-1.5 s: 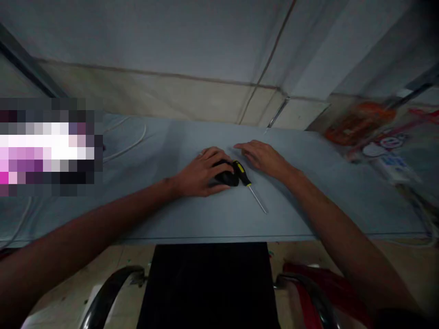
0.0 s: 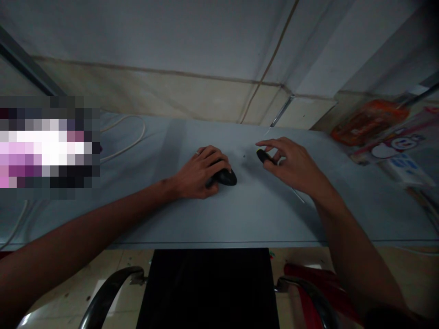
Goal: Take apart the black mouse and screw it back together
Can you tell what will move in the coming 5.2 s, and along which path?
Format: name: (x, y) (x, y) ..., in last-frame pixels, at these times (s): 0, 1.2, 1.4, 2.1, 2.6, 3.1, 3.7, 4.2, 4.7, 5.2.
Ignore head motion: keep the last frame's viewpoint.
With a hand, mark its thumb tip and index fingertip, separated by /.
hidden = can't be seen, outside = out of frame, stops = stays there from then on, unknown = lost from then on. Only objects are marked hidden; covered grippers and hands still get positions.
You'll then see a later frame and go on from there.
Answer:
black and yellow screwdriver: (273, 165) (263, 183) (260, 194) stops
black mouse top shell: (222, 175) (226, 175) (225, 173) (224, 180) (220, 178) (211, 147) (214, 154) (211, 156) stops
black mouse base: (224, 183) (231, 179) (231, 178) (230, 187) (228, 187) (227, 180) (227, 181) stops
orange and green circuit board: hidden hidden hidden hidden hidden (224, 180) (224, 180) (228, 179) (231, 172) (236, 163)
left hand: (215, 183)/(230, 171) (227, 182)/(233, 167) (229, 184)/(237, 159) (228, 193)/(234, 158) (231, 194)/(236, 161) (216, 153)/(215, 134) (219, 165)/(223, 145) (224, 185)/(232, 181) (228, 185)/(238, 172) (228, 175)/(228, 155)
right hand: (264, 162)/(254, 145) (255, 172)/(250, 159) (252, 161)/(251, 153) (236, 189)/(227, 170) (235, 186)/(230, 167) (240, 171)/(234, 167) (235, 183)/(229, 177) (237, 177)/(231, 174) (239, 174)/(236, 165) (244, 167)/(242, 156)

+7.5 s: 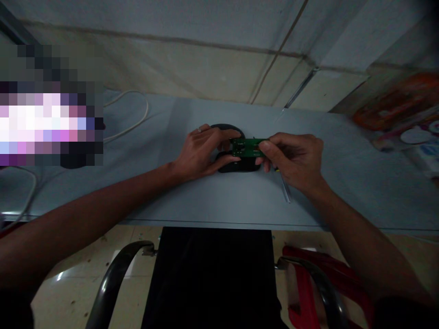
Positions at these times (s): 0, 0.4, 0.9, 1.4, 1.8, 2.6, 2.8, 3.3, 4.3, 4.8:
orange and green circuit board: (247, 148) (246, 141) (246, 140) (246, 142) (248, 147) (246, 141) (244, 142) (247, 145) (237, 161) (238, 160)
left hand: (241, 164)/(238, 137) (239, 157)/(237, 131) (237, 155)/(236, 129) (238, 156)/(236, 130) (239, 161)/(238, 137) (238, 157)/(238, 130) (237, 158)/(238, 131) (218, 126)/(226, 112) (233, 166)/(239, 157) (238, 167)/(240, 156)
right hand: (259, 147)/(259, 157) (248, 158)/(254, 129) (250, 158)/(259, 129) (249, 160)/(258, 129) (254, 156)/(250, 139) (253, 155)/(260, 130) (251, 158)/(255, 148) (251, 156)/(251, 141) (243, 166)/(235, 163) (241, 171)/(240, 161)

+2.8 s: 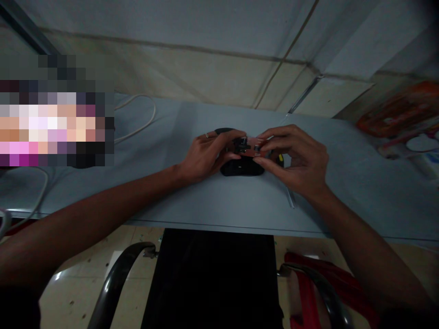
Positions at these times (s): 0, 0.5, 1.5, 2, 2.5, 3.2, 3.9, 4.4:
black mouse top shell: (227, 132) (227, 132) (227, 132) (227, 132) (227, 132) (231, 136) (247, 141) (244, 158)
orange and green circuit board: (250, 146) (252, 149) (242, 165) (242, 164) (242, 164) (242, 162) (242, 162) hidden
left hand: (242, 161)/(243, 136) (224, 130)/(232, 117) (237, 169)/(243, 160) (242, 170)/(244, 160) (241, 169)/(239, 159) (215, 144)/(229, 123) (243, 160)/(241, 127) (241, 179)/(247, 133)
right hand: (255, 162)/(261, 153) (255, 160)/(256, 145) (247, 170)/(239, 166) (245, 174)/(244, 164) (243, 176)/(246, 162) (309, 117)/(299, 129) (253, 161)/(250, 131) (254, 169)/(244, 152)

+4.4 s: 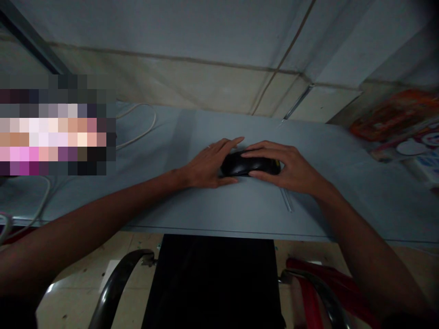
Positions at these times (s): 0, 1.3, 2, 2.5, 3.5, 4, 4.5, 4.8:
black mouse base: (241, 175) (240, 172) (229, 140) (231, 150) (232, 153) (234, 158) stops
tiny screw: hidden hidden hidden hidden (254, 147) (252, 152) (252, 153) (247, 157)
left hand: (240, 184)/(244, 139) (238, 179)/(246, 148) (229, 137)/(227, 129) (231, 139)/(230, 140) (232, 142)/(231, 147) (234, 146)/(233, 151) stops
right hand: (252, 174)/(242, 157) (241, 176)/(239, 155) (260, 154)/(248, 146) (261, 158)/(255, 162) (256, 150)/(253, 151) (253, 153)/(253, 153) (254, 154)/(251, 154) (251, 159)/(248, 156)

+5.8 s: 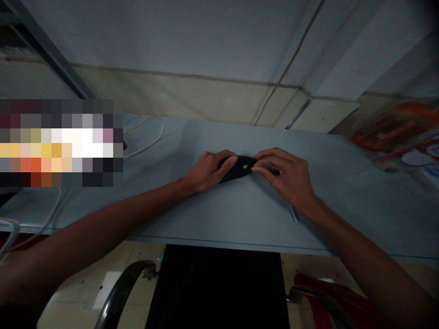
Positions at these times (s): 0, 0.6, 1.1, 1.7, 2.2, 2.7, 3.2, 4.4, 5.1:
black and yellow screwdriver: (294, 212) (294, 212) (294, 212) (279, 167) (306, 146) (302, 149) (294, 153) (294, 159) (296, 163)
black mouse base: (238, 168) (238, 171) (238, 171) (239, 177) stops
left hand: (238, 157)/(238, 161) (237, 156)/(235, 166) (241, 183)/(253, 167) (239, 189)/(254, 177) stops
right hand: (254, 168)/(254, 169) (252, 172)/(248, 162) (261, 159)/(259, 163) (267, 168)/(265, 141) (286, 156)/(325, 119) (279, 162)/(327, 122) (272, 165)/(332, 123) (310, 164)/(338, 136) (316, 165)/(352, 141)

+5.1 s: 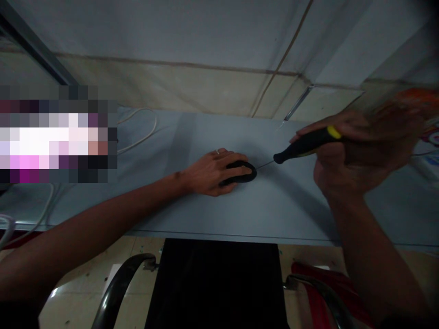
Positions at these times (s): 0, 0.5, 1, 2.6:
right hand: (314, 154)/(353, 126) (320, 151)/(335, 123) (303, 143)/(348, 121) unknown

